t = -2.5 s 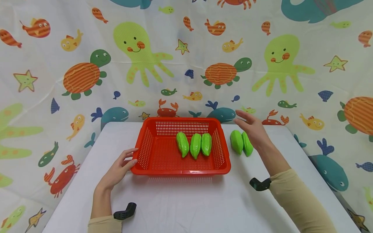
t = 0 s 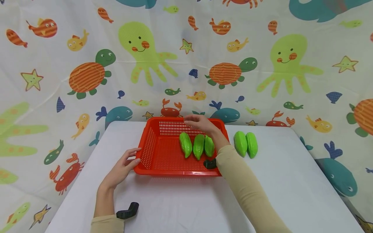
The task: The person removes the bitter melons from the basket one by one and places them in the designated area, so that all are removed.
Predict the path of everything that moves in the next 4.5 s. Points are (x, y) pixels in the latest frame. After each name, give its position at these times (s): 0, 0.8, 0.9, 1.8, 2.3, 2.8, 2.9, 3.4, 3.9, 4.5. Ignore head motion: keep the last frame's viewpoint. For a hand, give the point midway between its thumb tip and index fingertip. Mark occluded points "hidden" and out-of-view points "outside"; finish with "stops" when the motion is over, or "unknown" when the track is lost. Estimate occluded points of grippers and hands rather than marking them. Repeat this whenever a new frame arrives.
right hand: (181, 121) (179, 133) (179, 133) (177, 139) (176, 140) (176, 144) (176, 145) (176, 145) (175, 144) (174, 141)

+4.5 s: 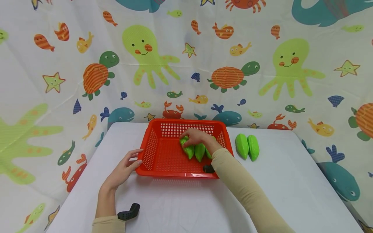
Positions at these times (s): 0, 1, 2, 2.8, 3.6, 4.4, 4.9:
green bitter melon: (187, 147) (186, 148) (192, 121) (239, 131) (269, 149) (264, 153) (263, 152)
right hand: (177, 143) (176, 143) (188, 112) (237, 123) (266, 141) (261, 146) (260, 144)

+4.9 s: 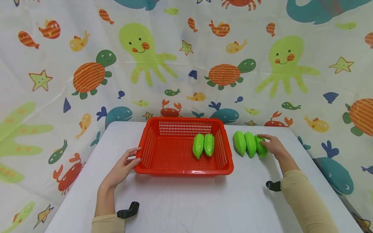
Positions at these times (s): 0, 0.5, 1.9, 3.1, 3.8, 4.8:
right hand: (257, 139) (258, 138) (250, 120) (216, 111) (201, 112) (196, 119)

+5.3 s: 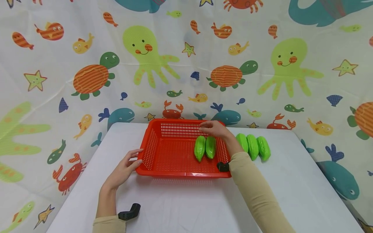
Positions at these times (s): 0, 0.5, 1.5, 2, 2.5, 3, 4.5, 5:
right hand: (196, 128) (196, 133) (192, 140) (190, 144) (187, 145) unknown

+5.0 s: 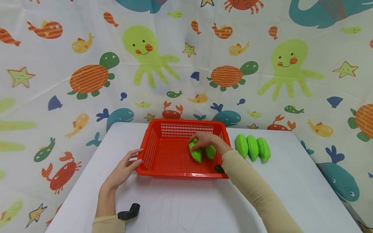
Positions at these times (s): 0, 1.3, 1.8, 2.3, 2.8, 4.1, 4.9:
green bitter melon: (195, 150) (192, 137) (196, 128) (207, 128) (224, 129) (255, 158) (251, 175)
right hand: (186, 147) (184, 131) (189, 121) (200, 120) (218, 122) (251, 150) (244, 167)

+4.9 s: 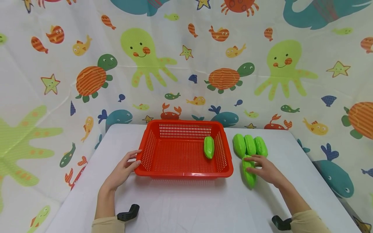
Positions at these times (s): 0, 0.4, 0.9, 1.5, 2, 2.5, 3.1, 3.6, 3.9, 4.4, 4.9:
right hand: (242, 165) (240, 166) (242, 165) (243, 164) (245, 161) (249, 152) (252, 136) (248, 120) (239, 112) (216, 113) (202, 115)

